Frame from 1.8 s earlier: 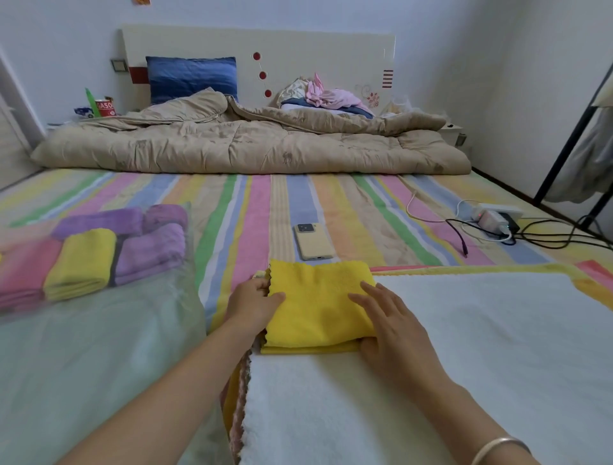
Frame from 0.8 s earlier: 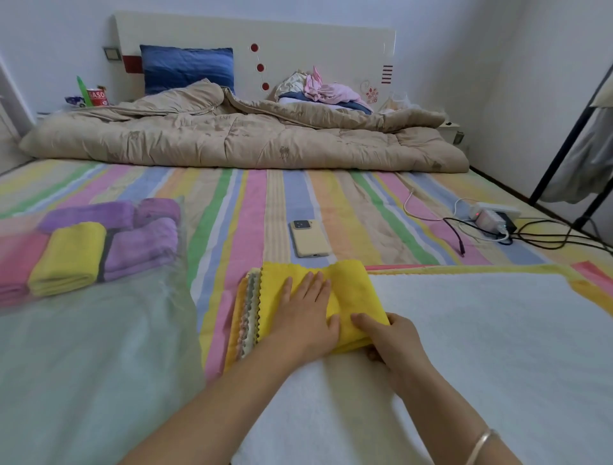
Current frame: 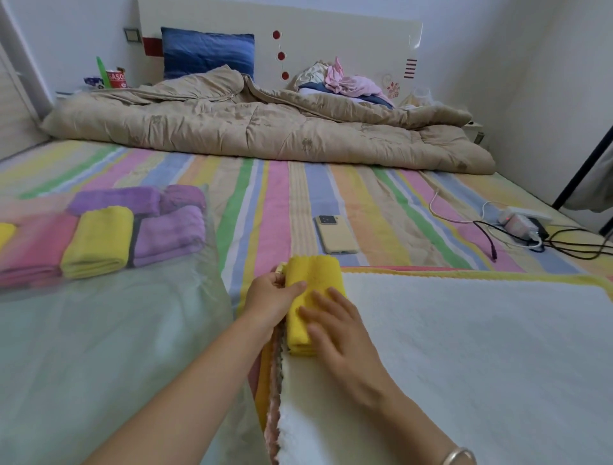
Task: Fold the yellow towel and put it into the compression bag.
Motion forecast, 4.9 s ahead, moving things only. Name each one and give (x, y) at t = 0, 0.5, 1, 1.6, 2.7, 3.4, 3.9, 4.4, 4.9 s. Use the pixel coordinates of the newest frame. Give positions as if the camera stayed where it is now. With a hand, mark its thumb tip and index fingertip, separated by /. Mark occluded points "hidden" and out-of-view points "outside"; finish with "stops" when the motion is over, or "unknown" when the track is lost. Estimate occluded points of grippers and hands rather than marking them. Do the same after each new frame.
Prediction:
yellow towel: (315, 299) (311, 299) (141, 396) (43, 418) outside (81, 327) (134, 233) (160, 215) (149, 221)
clear plastic compression bag: (115, 326) (115, 326) (115, 326) (115, 326) (84, 349) (10, 392) (87, 334) (104, 309) (104, 309)
left hand: (306, 281)/(300, 280) (299, 286)/(269, 277) (123, 357)/(133, 358) outside/(47, 411) outside outside outside (35, 267)/(55, 242) (48, 276)/(56, 265)
right hand: (308, 327)/(300, 299) (317, 308)/(324, 291) (160, 391)/(176, 344) outside/(69, 433) outside (63, 397)/(44, 424) (112, 250)/(142, 247) (144, 225)/(159, 224) (96, 243)/(143, 228)

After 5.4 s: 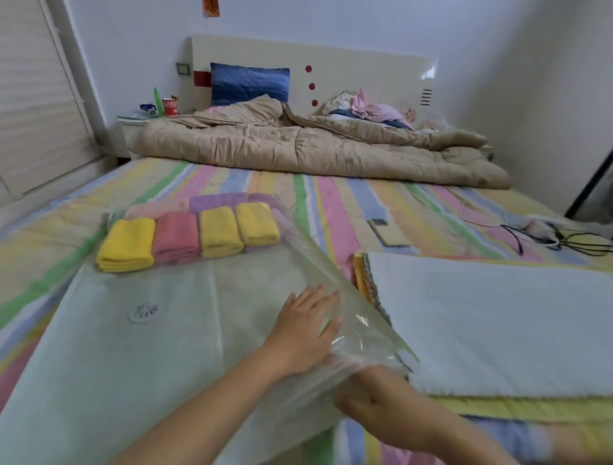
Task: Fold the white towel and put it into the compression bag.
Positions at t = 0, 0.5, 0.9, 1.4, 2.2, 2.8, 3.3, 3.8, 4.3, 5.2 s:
white towel: (508, 321) (508, 321) (522, 322) (505, 320) (455, 319) (449, 346) (446, 340) (444, 338) (438, 341) (428, 328)
left hand: (340, 314)/(339, 285) (346, 317)/(340, 319) (538, 399)/(521, 379) (543, 391)/(517, 387) (458, 302)/(469, 329) (490, 288)/(447, 291) (445, 356)/(437, 359) (442, 331)/(424, 346) (401, 321)/(393, 331) (464, 335)/(429, 302)
right hand: (327, 382)/(310, 364) (469, 378)/(466, 375) (568, 403)/(560, 382) outside (581, 375)/(548, 373) (457, 270)/(454, 261) (405, 256)/(401, 256) (399, 250)/(418, 254) (377, 248)/(383, 255) (487, 294)/(481, 274)

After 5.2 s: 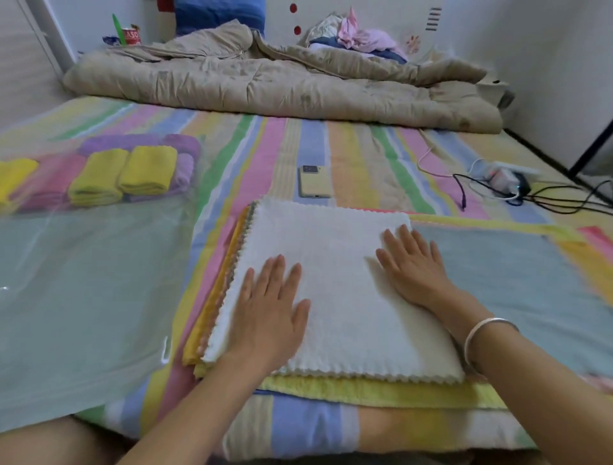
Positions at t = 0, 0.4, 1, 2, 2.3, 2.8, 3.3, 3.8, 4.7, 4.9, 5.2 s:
white towel: (335, 288) (337, 285) (331, 284) (312, 272) (302, 288) (288, 282) (293, 283) (281, 273) (303, 301) (305, 303) (309, 299)
left hand: (305, 298)/(296, 259) (312, 293)/(302, 258) (428, 295)/(412, 303) (366, 300)/(365, 294) (261, 300)/(275, 256) (231, 302)/(232, 267) (274, 290)/(273, 245) (273, 312)/(293, 297) (275, 299)/(253, 333) (271, 307)/(249, 332) (316, 358)/(325, 309)
right hand: (380, 252)/(387, 230) (433, 293)/(426, 275) (443, 273)/(412, 290) (370, 188)/(364, 195) (295, 195)/(294, 199) (272, 185)/(259, 183) (275, 237)/(278, 215) (319, 343)/(295, 300) (343, 306)/(332, 310) (347, 318)/(335, 316) (346, 318)/(334, 319)

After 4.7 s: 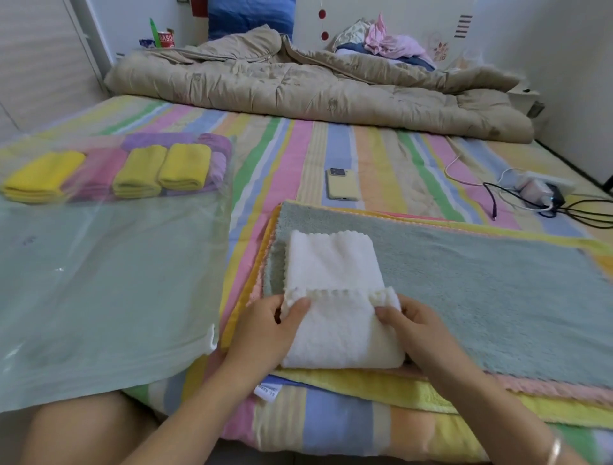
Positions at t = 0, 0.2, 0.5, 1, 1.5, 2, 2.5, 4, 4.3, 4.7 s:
white towel: (337, 299) (340, 299) (350, 295) (357, 274) (338, 246) (326, 242) outside outside outside outside
clear plastic compression bag: (110, 254) (110, 254) (110, 254) (110, 254) (110, 254) (110, 254) (110, 254) (106, 255) (138, 268) (104, 259)
left hand: (310, 296)/(289, 327) (305, 303)/(284, 325) (350, 354)/(360, 308) (331, 302)/(342, 279) (312, 232)/(303, 247) (311, 243)/(328, 206) (131, 294)/(167, 270) outside outside outside
right hand: (376, 306)/(365, 309) (379, 319)/(367, 316) (377, 319)/(365, 319) (368, 325)/(366, 278) (361, 237)/(372, 257) (343, 234)/(347, 237) (171, 257)/(181, 214) (23, 264)/(38, 274) outside outside

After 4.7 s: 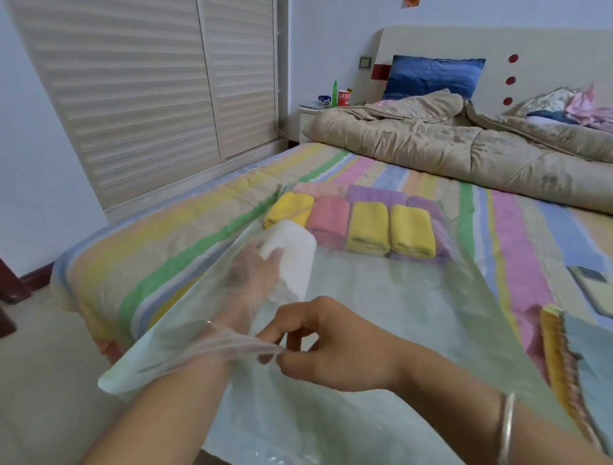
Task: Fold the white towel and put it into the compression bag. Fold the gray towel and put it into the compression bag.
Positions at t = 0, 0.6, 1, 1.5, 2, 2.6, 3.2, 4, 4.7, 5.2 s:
white towel: (285, 261) (270, 244) (264, 245) (263, 241) (271, 232) stops
gray towel: (594, 369) (594, 369) (594, 369) (594, 369) (594, 369) (594, 369) outside outside outside outside
clear plastic compression bag: (335, 312) (353, 321) stops
left hand: (278, 245)/(257, 241) (305, 270)/(298, 233) (284, 239)/(287, 213) (290, 249)/(278, 220) outside/(359, 462) outside outside outside outside outside
right hand: (284, 352)/(260, 352) (316, 268)/(319, 241) (314, 287)/(327, 258) (313, 291)/(325, 263) (441, 347)/(435, 312) outside unknown

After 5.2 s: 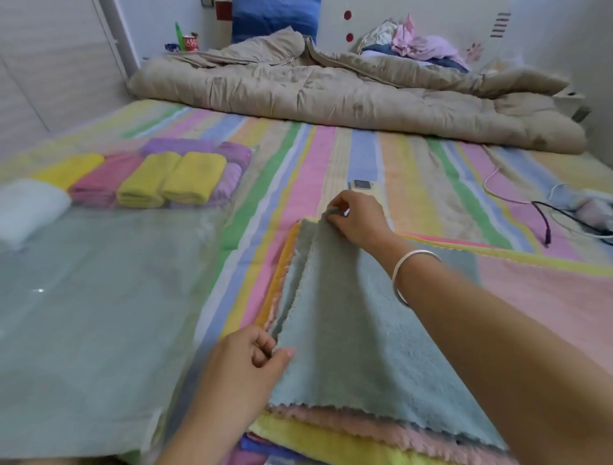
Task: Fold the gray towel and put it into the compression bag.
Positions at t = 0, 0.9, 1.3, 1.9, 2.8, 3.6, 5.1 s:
gray towel: (378, 331) (368, 324) (386, 328) (381, 321) (324, 321) (324, 304) (352, 353)
left hand: (292, 345)/(271, 359) (355, 416)/(371, 370) (440, 398)/(437, 404) (496, 397)/(472, 371) (275, 352)/(265, 351) (319, 332)/(328, 290) (341, 421)/(349, 354)
right hand: (331, 214)/(332, 209) (449, 370)/(431, 312) (493, 333)/(485, 323) (480, 254)/(454, 264) (314, 223)/(310, 230) (363, 380)/(339, 331) (397, 349)/(387, 359)

